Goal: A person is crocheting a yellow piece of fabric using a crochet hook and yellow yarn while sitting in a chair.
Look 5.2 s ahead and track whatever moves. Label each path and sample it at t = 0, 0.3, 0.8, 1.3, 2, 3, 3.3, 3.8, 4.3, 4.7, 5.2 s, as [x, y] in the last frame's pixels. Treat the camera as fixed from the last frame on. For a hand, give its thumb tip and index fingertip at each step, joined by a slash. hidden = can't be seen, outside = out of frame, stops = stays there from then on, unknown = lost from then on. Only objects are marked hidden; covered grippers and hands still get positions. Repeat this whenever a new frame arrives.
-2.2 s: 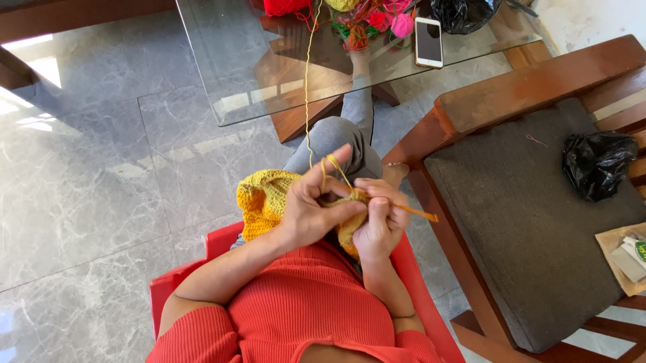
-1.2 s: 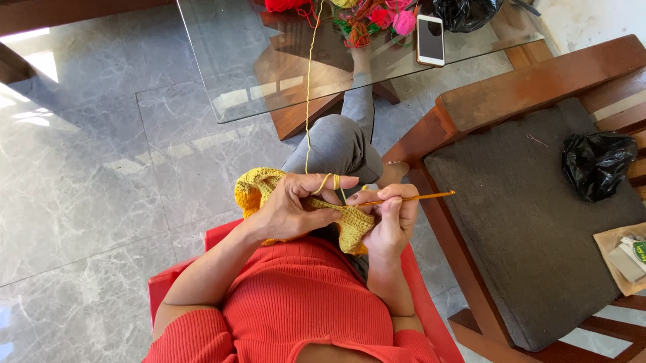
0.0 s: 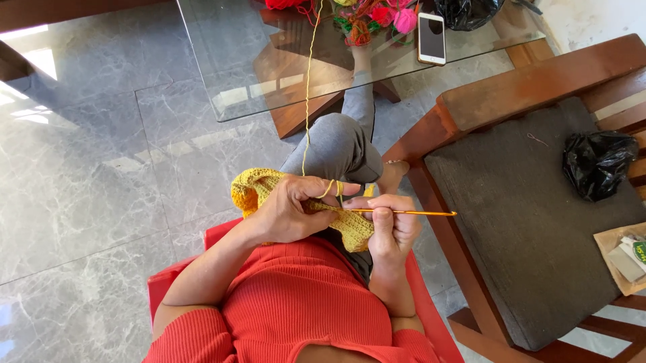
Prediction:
orange crochet hook: [400, 212] [386, 226] [393, 225] [395, 207] [399, 196] [384, 217] [374, 214] [407, 214] [402, 207] [368, 210] [401, 223]
yellow crocheted fabric: [295, 205] [288, 202] [290, 211] [292, 206] [314, 212] [293, 203] [288, 204] [292, 203] [295, 205] [288, 205] [300, 213]
left hand: [336, 213]/[358, 186] [343, 202]/[352, 185] [352, 212]/[355, 169] [357, 211]/[361, 186] [330, 196]/[344, 169] [356, 208]/[317, 128] [360, 212]/[327, 134] [348, 212]/[337, 140] [348, 209]/[344, 147] [356, 210]/[340, 141] [336, 210]/[348, 155]
right hand: [385, 207]/[374, 205] [357, 207]/[356, 201] [382, 219]/[376, 208] [385, 200]/[375, 201] [399, 196]/[384, 197] [366, 206]/[367, 198] [361, 209]/[363, 202] [403, 206]/[391, 207] [398, 202]/[389, 202] [357, 208]/[360, 202] [397, 219]/[385, 210]

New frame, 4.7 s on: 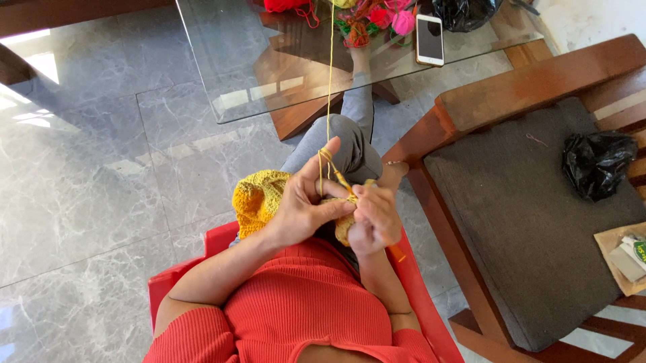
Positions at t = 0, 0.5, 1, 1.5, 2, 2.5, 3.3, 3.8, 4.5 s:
orange crochet hook: [366, 210] [400, 222] [395, 206] [392, 201] [398, 200] [392, 217] [378, 220] [405, 211] [394, 207]
yellow crocheted fabric: [287, 206] [299, 214] [292, 202] [293, 202] [294, 201] [295, 200] [290, 204] [296, 208] [293, 199]
left hand: [354, 210]/[338, 142] [335, 210]/[346, 155] [355, 209]/[347, 145] [352, 208]/[353, 155] [341, 213]/[350, 170] [335, 206]/[351, 176] [354, 209]/[352, 156] [346, 209]/[353, 172] [362, 206]/[355, 149]
right hand: [356, 207]/[359, 202] [395, 218]/[384, 209] [382, 198]/[373, 194] [388, 196]/[379, 192] [397, 196]/[387, 192] [373, 206]/[365, 202] [366, 212]/[365, 205] [404, 204]/[395, 206] [380, 198]/[374, 194]

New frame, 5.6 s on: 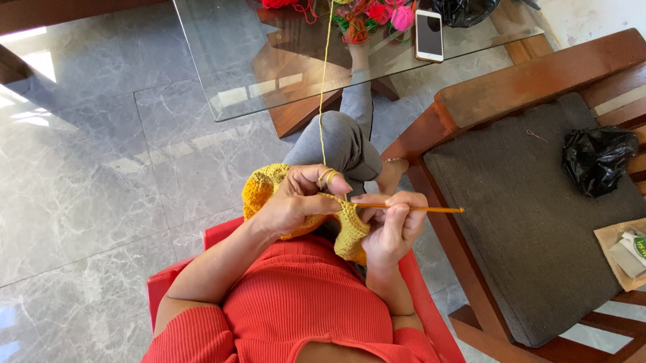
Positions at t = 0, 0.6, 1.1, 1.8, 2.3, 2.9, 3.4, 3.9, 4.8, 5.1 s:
orange crochet hook: [408, 208] [378, 214] [374, 212] [408, 219] [397, 201] [393, 205] [393, 200] [400, 200] [399, 235] [403, 207]
yellow crocheted fabric: [299, 206] [289, 203] [285, 205] [297, 211] [302, 213] [292, 203] [294, 200] [293, 201] [293, 204] [292, 206]
left hand: [345, 209]/[351, 188] [359, 205]/[344, 137] [360, 212]/[328, 132] [336, 217]/[353, 149] [339, 219]/[360, 168] [361, 202]/[337, 137] [355, 211]/[354, 158] [345, 208]/[353, 165] [350, 206]/[352, 162] [348, 205]/[353, 171]
right hand: [409, 207]/[395, 208] [368, 202]/[366, 199] [368, 207]/[370, 200] [409, 219]/[396, 214] [404, 199]/[388, 202] [379, 199]/[370, 193] [390, 193]/[380, 189] [401, 195]/[390, 195] [395, 223]/[376, 214] [405, 204]/[394, 204]

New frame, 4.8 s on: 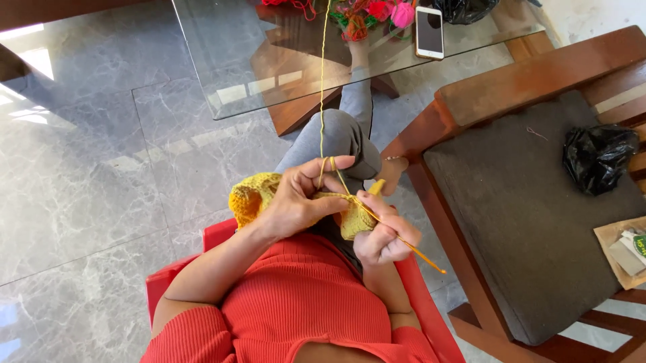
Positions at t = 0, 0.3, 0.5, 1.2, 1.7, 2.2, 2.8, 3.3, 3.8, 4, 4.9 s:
orange crochet hook: [398, 235] [402, 207] [373, 213] [372, 209] [404, 219] [398, 205] [373, 210] [397, 217] [379, 208] [376, 211] [395, 201]
yellow crocheted fabric: [291, 204] [289, 206] [285, 206] [284, 205] [286, 204] [292, 205] [286, 202] [302, 215] [287, 206] [289, 202] [294, 204]
left hand: [348, 206]/[350, 162] [346, 205]/[351, 170] [351, 207]/[351, 160] [358, 210]/[324, 127] [341, 209]/[336, 136] [347, 207]/[347, 144] [349, 207]/[337, 139] [323, 212]/[349, 171] [357, 206]/[347, 151] [353, 199]/[350, 156] [335, 210]/[347, 173]
right hand: [394, 222]/[375, 214] [404, 204]/[392, 203] [370, 200]/[364, 203] [361, 206]/[362, 201] [401, 208]/[390, 211] [396, 201]/[386, 201] [362, 207]/[357, 198] [390, 213]/[379, 207] [366, 199]/[361, 193] [371, 201]/[369, 197] [392, 196]/[380, 197]

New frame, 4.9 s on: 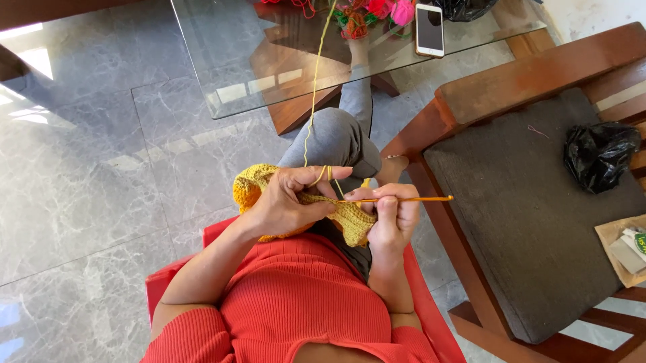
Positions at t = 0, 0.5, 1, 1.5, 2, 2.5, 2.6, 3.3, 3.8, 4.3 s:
orange crochet hook: [396, 200] [364, 208] [407, 205] [396, 191] [385, 215] [394, 204] [404, 209] [380, 210] [400, 213] [399, 226]
yellow crocheted fabric: [295, 203] [285, 202] [295, 203] [300, 206] [291, 199] [293, 196] [295, 197] [290, 200] [293, 197] [306, 212]
left hand: [335, 209]/[348, 171] [351, 192]/[347, 148] [343, 194]/[344, 172] [341, 200]/[346, 183] [363, 202]/[355, 150] [349, 197]/[345, 148] [347, 196]/[344, 152] [358, 204]/[354, 151] [347, 194]/[346, 151] [335, 206]/[354, 170]
right hand: [392, 194]/[381, 196] [356, 199]/[358, 192] [407, 200]/[394, 198] [402, 188]/[387, 187] [371, 201]/[370, 195] [388, 199]/[376, 192] [394, 199]/[383, 195] [367, 195]/[364, 188] [393, 209]/[383, 197] [390, 220]/[382, 209]

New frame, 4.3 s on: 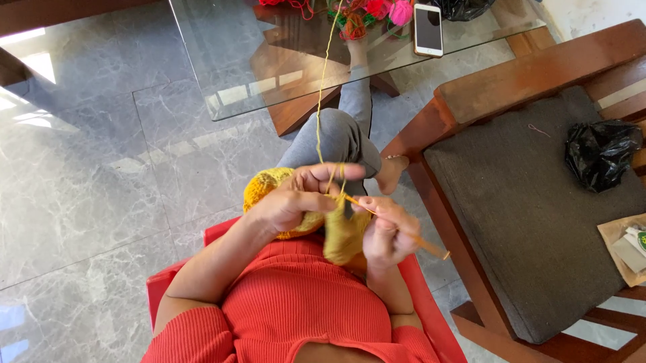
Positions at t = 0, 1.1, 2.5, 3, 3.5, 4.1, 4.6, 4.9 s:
orange crochet hook: [398, 227] [405, 222] [390, 188] [390, 185] [376, 136] [387, 150] [352, 175] [378, 165]
yellow crocheted fabric: [305, 214] [295, 205] [291, 215] [308, 224] [305, 213] [298, 205] [279, 204] [289, 204]
left hand: [334, 207]/[353, 172] [351, 202]/[355, 159] [357, 198]/[356, 175] [318, 188]/[302, 203] [334, 168]/[290, 89] [345, 171]/[305, 101] [332, 167]/[284, 102] [353, 184]/[309, 108]
right hand: [389, 221]/[380, 210] [399, 222]/[389, 209] [397, 184]/[381, 181] [394, 179]/[379, 190] [352, 133]/[339, 133] [391, 143]/[379, 141] [349, 164]/[346, 159] [375, 163]/[366, 155]

